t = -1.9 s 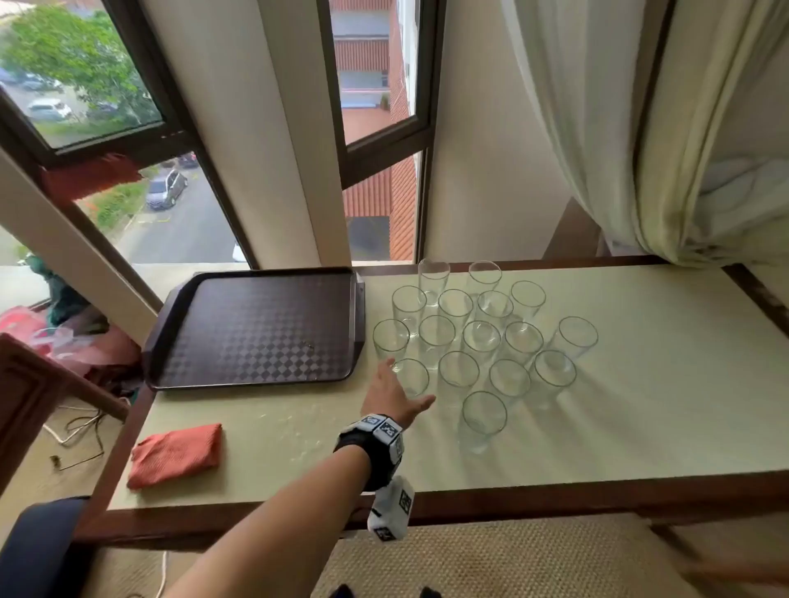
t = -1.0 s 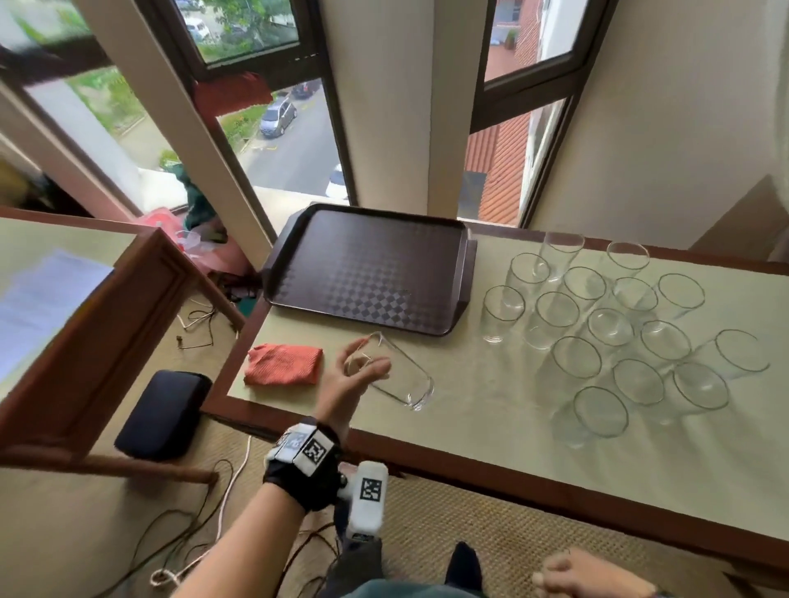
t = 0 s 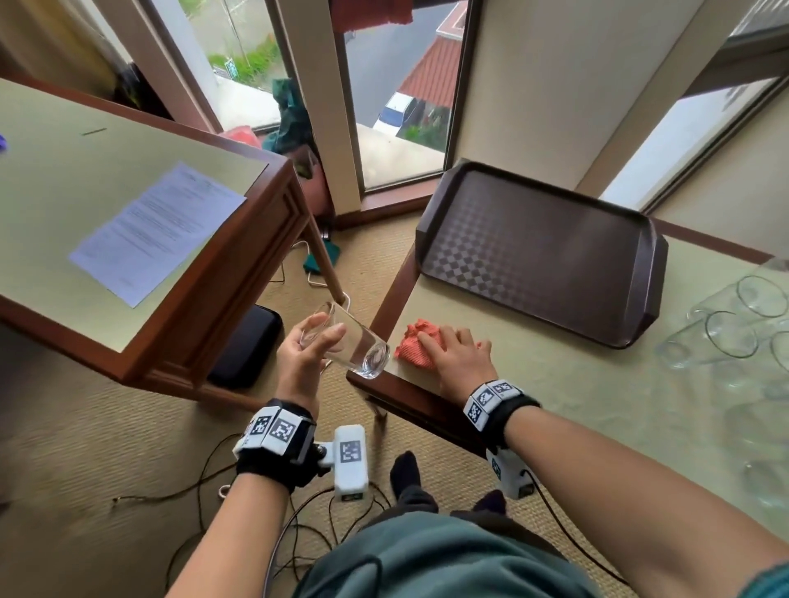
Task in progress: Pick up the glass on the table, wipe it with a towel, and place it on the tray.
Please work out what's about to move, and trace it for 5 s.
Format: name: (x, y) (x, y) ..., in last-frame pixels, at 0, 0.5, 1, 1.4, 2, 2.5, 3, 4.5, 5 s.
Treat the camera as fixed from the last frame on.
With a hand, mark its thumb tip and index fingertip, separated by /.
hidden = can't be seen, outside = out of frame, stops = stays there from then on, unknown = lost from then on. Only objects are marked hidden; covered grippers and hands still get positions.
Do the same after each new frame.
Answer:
clear drinking glass: (349, 342) (418, 303) (604, 235) (741, 130) outside outside outside (772, 111) outside
red-orange towel: (417, 345) (461, 332) (686, 256) outside outside outside outside outside outside
left hand: (346, 331)/(328, 315) (421, 285)/(398, 270) (610, 202)/(589, 202) (786, 60)/(735, 97) outside outside outside outside/(772, 71) outside/(765, 41)
right hand: (440, 374)/(422, 330) (463, 347)/(451, 334) (681, 281)/(681, 246) outside (745, 174)/outside (749, 141)/outside (747, 160)/outside (725, 180)/outside (735, 149)/outside

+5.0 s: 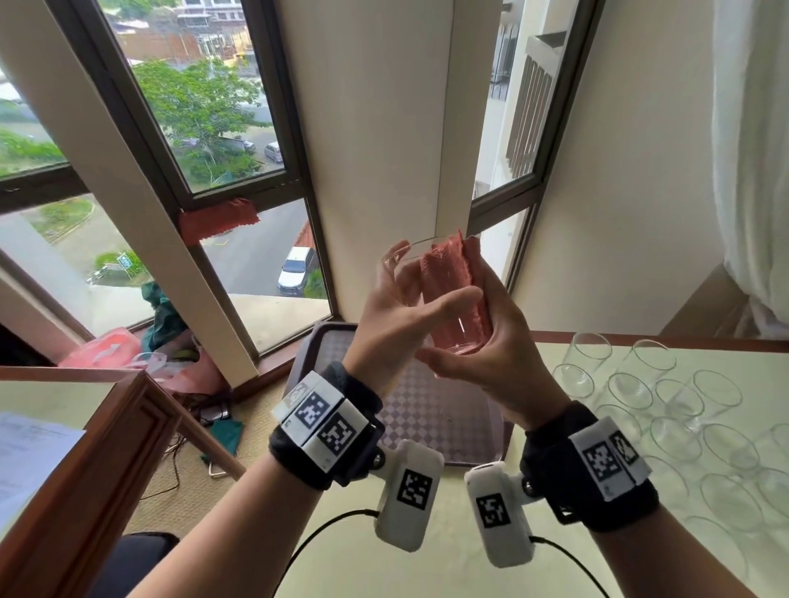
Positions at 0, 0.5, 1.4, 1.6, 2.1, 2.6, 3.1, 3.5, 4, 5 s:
clear drinking glass: (444, 296) (451, 290) (457, 286) (457, 291) (460, 284) (464, 288) (463, 295) (451, 304) (452, 296) (452, 296)
red-orange towel: (455, 290) (465, 285) (470, 295) (477, 288) (480, 287) (478, 295) (477, 300) (468, 300) (471, 291) (475, 292)
left hand: (483, 301)/(428, 253) (472, 305)/(415, 244) (486, 272)/(461, 253) (474, 293)/(441, 254) (458, 281)/(433, 243) (480, 272)/(478, 255) (475, 276)/(467, 259) (472, 298)/(441, 265) (477, 304)/(459, 262) (485, 293)/(457, 267)
right hand: (416, 345)/(445, 252) (421, 340)/(460, 245) (444, 345)/(452, 264) (430, 343)/(467, 250) (438, 337)/(468, 251) (456, 334)/(462, 261) (451, 349)/(462, 268) (420, 355)/(460, 260) (426, 346)/(469, 250) (427, 349)/(471, 244)

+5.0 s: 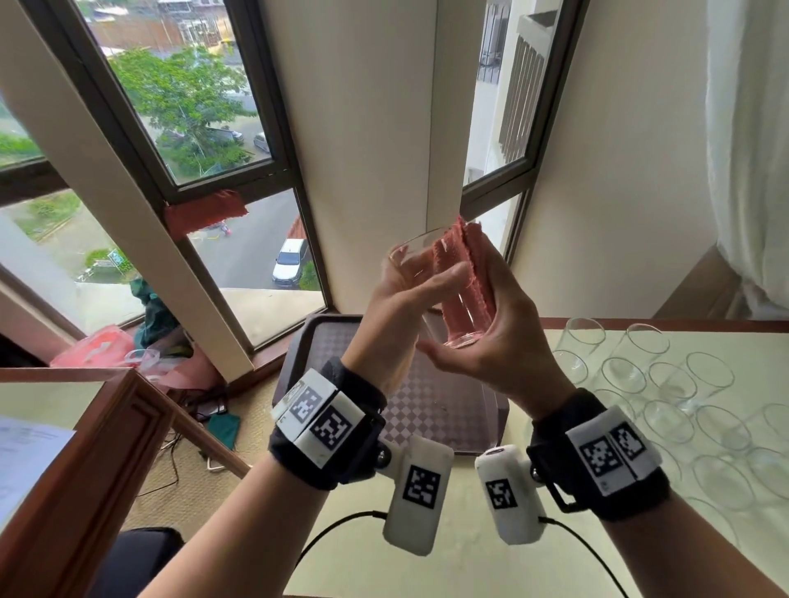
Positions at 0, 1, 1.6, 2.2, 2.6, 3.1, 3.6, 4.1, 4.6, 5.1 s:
clear drinking glass: (440, 285) (448, 287) (443, 291) (443, 292) (443, 291) (430, 285) (435, 281) (456, 290) (457, 322) (448, 312)
red-orange towel: (464, 280) (472, 282) (468, 282) (467, 285) (465, 285) (454, 281) (458, 278) (490, 314) (501, 320) (501, 320)
left hand: (473, 281)/(445, 254) (469, 283)/(461, 258) (473, 293)/(461, 259) (467, 288)/(452, 260) (465, 290)/(451, 260) (442, 276)/(443, 264) (448, 264)/(444, 267) (461, 294)/(433, 277) (449, 359)/(422, 278) (459, 344)/(417, 279)
right hand: (415, 340)/(458, 230) (421, 344)/(464, 241) (417, 345)/(470, 233) (416, 349)/(462, 240) (420, 348)/(462, 239) (411, 339)/(447, 238) (407, 340)/(451, 232) (465, 353)/(465, 289) (503, 362)/(487, 303) (498, 366)/(486, 290)

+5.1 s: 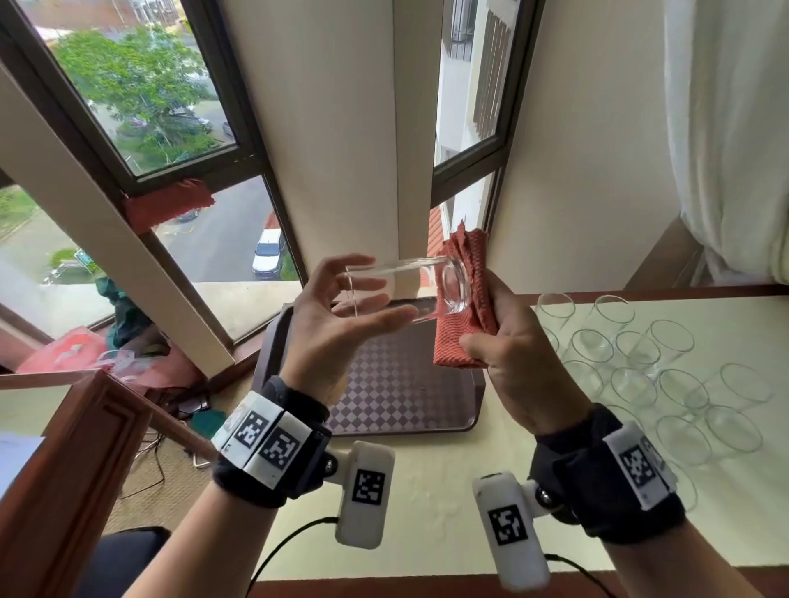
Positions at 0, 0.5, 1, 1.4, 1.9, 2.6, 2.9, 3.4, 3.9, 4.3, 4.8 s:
clear drinking glass: (409, 291) (410, 282) (411, 285) (396, 287) (380, 305) (407, 352) (459, 358) (465, 342) (466, 401) (450, 413) (403, 377)
red-orange towel: (465, 297) (461, 285) (458, 281) (452, 291) (433, 298) (457, 307) (488, 302) (506, 350) (500, 381) (501, 385) (489, 348)
left hand: (419, 321)/(379, 259) (411, 311)/(377, 251) (406, 313)/(378, 251) (398, 315)/(367, 254) (383, 336)/(351, 265) (429, 397)/(389, 330) (500, 398)/(451, 312) (493, 331)/(471, 310) (491, 428)/(437, 317) (471, 446)/(431, 361) (429, 402)/(373, 333)
right hand: (463, 342)/(450, 267) (460, 331)/(446, 256) (457, 328)/(443, 253) (450, 336)/(441, 257) (431, 344)/(422, 269) (424, 329)/(440, 293) (450, 341)/(456, 287) (511, 339)/(459, 307) (494, 447)/(461, 375) (482, 438)/(459, 384) (494, 361)/(493, 323)

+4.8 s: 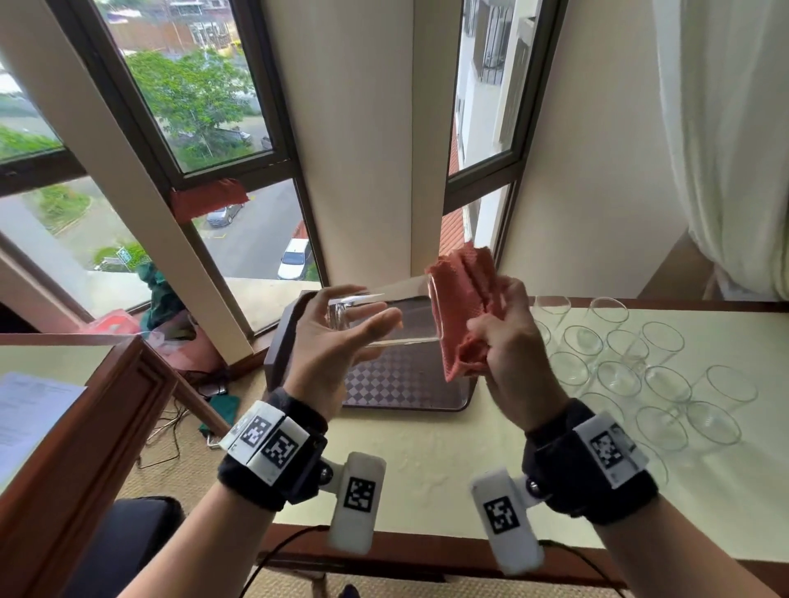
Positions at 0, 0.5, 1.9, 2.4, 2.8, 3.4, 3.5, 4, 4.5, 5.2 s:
clear drinking glass: (386, 314) (373, 304) (391, 322) (395, 325) (397, 337) (397, 344) (398, 340) (395, 336) (390, 328) (389, 331)
red-orange towel: (465, 306) (430, 318) (408, 328) (416, 327) (412, 340) (407, 342) (411, 340) (406, 337) stops
left hand: (400, 321)/(368, 286) (388, 311)/(357, 277) (399, 316)/(372, 297) (400, 317)/(379, 292) (393, 358)/(385, 316) (400, 366)/(384, 313) (403, 371)/(383, 308) (395, 368)/(382, 302) (392, 349)/(383, 310) (389, 349)/(376, 297)
right hand: (470, 318)/(468, 283) (431, 360)/(411, 305) (412, 366)/(404, 311) (427, 350)/(418, 313) (424, 374)/(406, 340) (408, 378)/(400, 332) (413, 376)/(403, 332) (410, 376)/(400, 330) (430, 360)/(403, 329) (407, 365)/(401, 324)

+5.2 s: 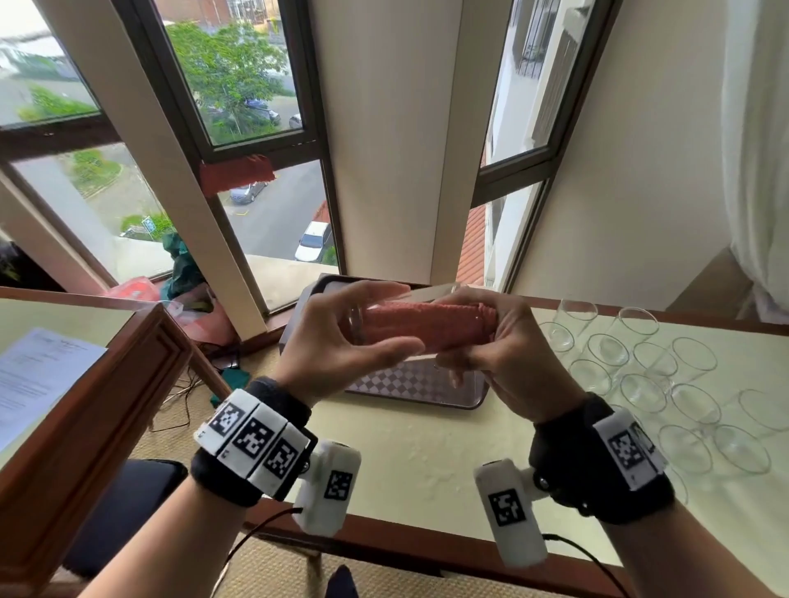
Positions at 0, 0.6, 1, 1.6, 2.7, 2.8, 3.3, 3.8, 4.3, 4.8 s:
clear drinking glass: (417, 322) (419, 314) (418, 304) (420, 294) (436, 297) (440, 302) (440, 294) (442, 298) (451, 307) (476, 321)
red-orange towel: (429, 324) (431, 315) (431, 311) (435, 297) (448, 297) (451, 301) (455, 297) (456, 299) (462, 307) (488, 319)
left hand: (418, 340)/(405, 285) (426, 347)/(405, 280) (421, 336)/(405, 282) (426, 321)/(407, 260) (442, 336)/(425, 262) (443, 338)/(425, 267) (442, 330)/(426, 258) (439, 336)/(423, 261) (453, 337)/(435, 267) (479, 357)/(464, 283)
right hand: (431, 358)/(429, 315) (428, 349)/(431, 301) (442, 341)/(434, 302) (436, 328)/(440, 283) (448, 320)/(450, 288) (456, 324)/(456, 290) (452, 332)/(458, 285) (452, 332)/(454, 288) (463, 339)/(463, 297) (490, 351)/(483, 311)

